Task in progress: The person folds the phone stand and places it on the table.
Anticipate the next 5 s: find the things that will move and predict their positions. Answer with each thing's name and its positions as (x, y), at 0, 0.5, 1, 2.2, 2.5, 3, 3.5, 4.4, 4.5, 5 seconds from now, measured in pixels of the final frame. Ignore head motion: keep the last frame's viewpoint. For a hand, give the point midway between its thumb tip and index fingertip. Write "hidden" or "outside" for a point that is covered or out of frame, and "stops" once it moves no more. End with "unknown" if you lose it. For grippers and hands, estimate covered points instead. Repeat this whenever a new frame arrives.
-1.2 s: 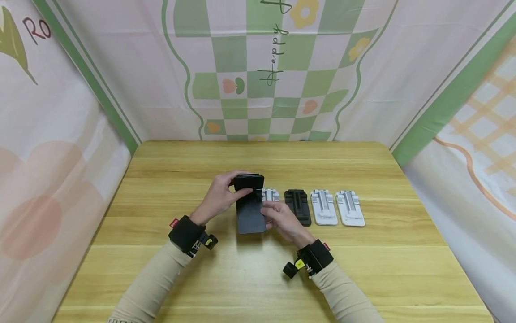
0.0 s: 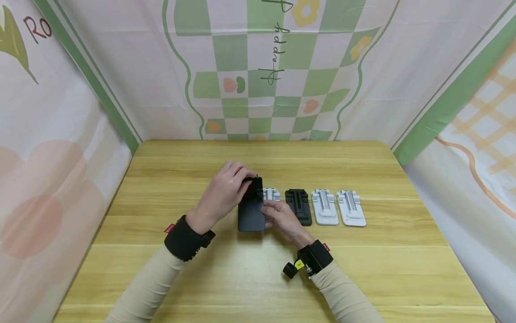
left hand: (261, 179) (262, 181) (262, 188) (265, 208) (266, 209) (265, 213) (251, 191) (255, 196) stops
right hand: (266, 210) (267, 206) (269, 205) (272, 200) stops

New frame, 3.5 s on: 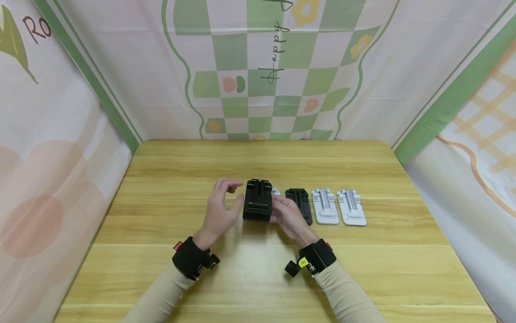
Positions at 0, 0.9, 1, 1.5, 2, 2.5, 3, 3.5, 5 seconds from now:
black folding phone stand: (258, 200) (257, 201) (257, 201) (258, 202) (258, 202) (258, 202) (257, 202) (248, 200) (242, 203)
left hand: (251, 191) (255, 196) (255, 196) (256, 196) (256, 197) (257, 199) (256, 199) (247, 196) (243, 201)

